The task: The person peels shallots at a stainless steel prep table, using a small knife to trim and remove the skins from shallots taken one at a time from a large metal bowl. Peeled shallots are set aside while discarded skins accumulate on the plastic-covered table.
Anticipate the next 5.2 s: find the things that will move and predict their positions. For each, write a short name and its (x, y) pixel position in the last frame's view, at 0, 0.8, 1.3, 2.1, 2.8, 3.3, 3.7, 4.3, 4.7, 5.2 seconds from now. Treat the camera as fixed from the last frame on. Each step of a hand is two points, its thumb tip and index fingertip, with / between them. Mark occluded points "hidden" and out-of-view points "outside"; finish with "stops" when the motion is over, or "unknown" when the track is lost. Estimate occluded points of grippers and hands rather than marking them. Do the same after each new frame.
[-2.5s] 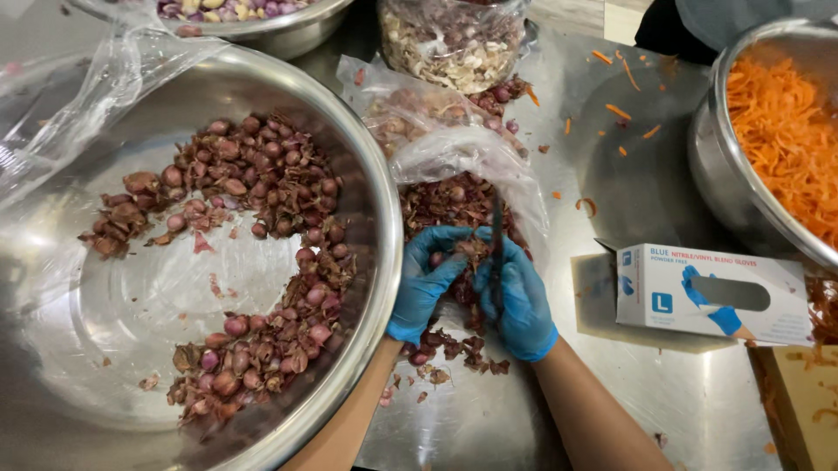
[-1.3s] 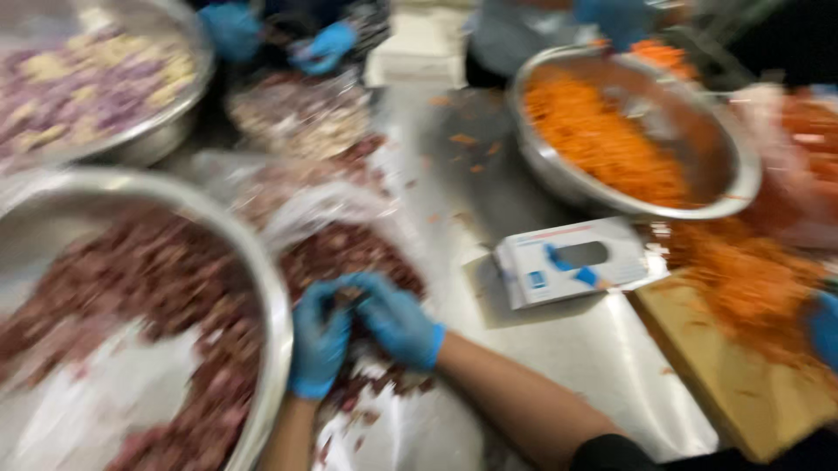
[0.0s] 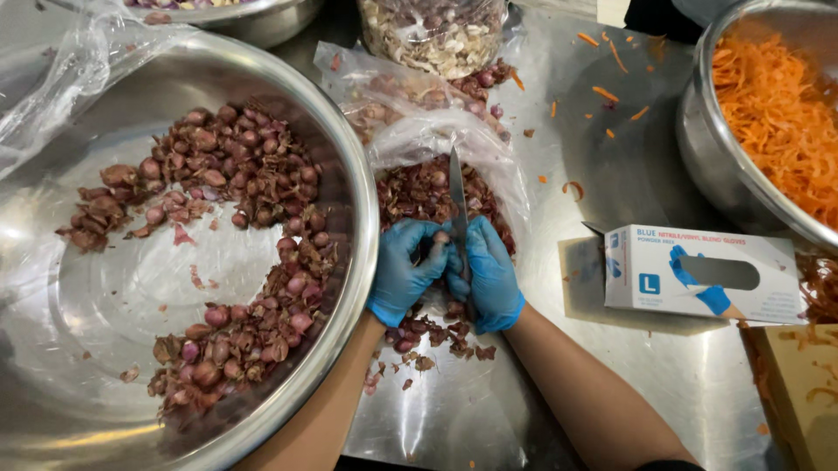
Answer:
small kitchen knife: (460, 222) (432, 219) (432, 221) (456, 211) (447, 225) (451, 220) (464, 216) (453, 219) (454, 222) (463, 213)
small red shallot: (440, 239) (421, 228) (424, 228) (436, 217) (437, 228) (441, 221) (432, 213) (441, 222) stops
left hand: (447, 241)/(441, 237) (406, 223)/(422, 232) (416, 229)/(423, 220) (438, 220)/(438, 217) (447, 230)/(439, 222) (448, 230)/(440, 221) (444, 227)/(431, 209) (447, 230)/(438, 210) (450, 234)/(444, 215) (451, 231)/(449, 215)
right hand: (472, 229)/(454, 233) (451, 252)/(440, 206) (448, 247)/(434, 210) (469, 225)/(447, 211) (463, 251)/(451, 201) (464, 233)/(447, 203) (476, 239)/(468, 190) (466, 242)/(458, 206) (467, 244)/(457, 201) (475, 228)/(456, 210)

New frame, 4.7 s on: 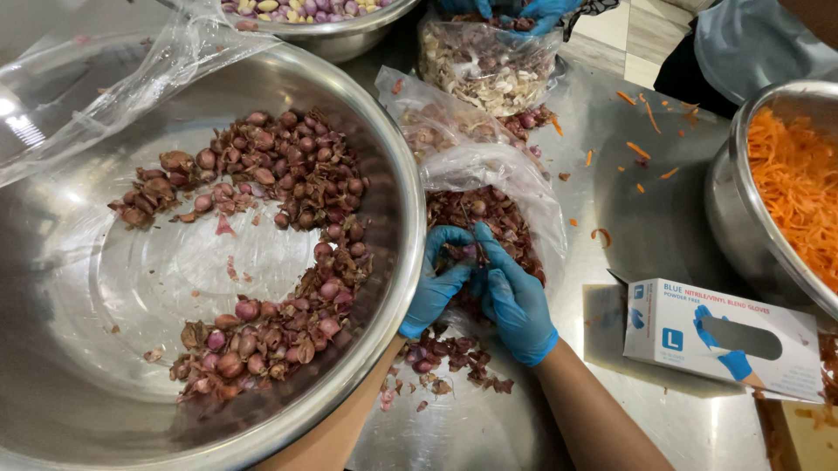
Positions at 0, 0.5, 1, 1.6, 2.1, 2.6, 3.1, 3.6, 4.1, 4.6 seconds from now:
small kitchen knife: (479, 251) (488, 244) (485, 241) (467, 248) (490, 244) (470, 249) (480, 248) (476, 252) (497, 248) (477, 250)
right hand: (490, 274)/(484, 231) (498, 260)/(481, 240) (495, 262)/(481, 237) (480, 279)/(480, 242) (496, 266)/(487, 233) (483, 272)/(480, 231) (490, 270)/(486, 224) (484, 273)/(481, 233) (504, 265)/(505, 219) (482, 270)/(480, 227)

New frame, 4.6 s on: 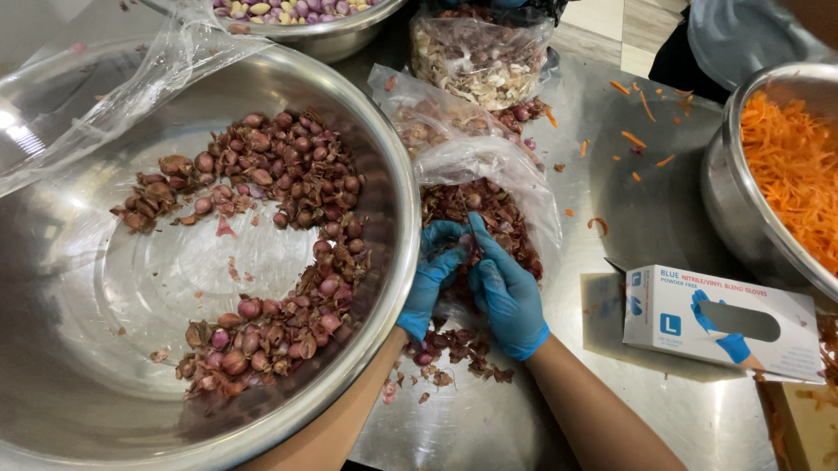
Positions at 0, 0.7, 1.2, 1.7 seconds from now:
small kitchen knife: (475, 243) (475, 243) (482, 234) (498, 241)
left hand: (464, 250)/(461, 237) (467, 258)/(465, 248) (481, 266)/(478, 240) (456, 246)/(469, 230)
right hand: (481, 263)/(477, 221) (487, 266)/(477, 244) (493, 254)/(483, 250) (510, 239)/(492, 239)

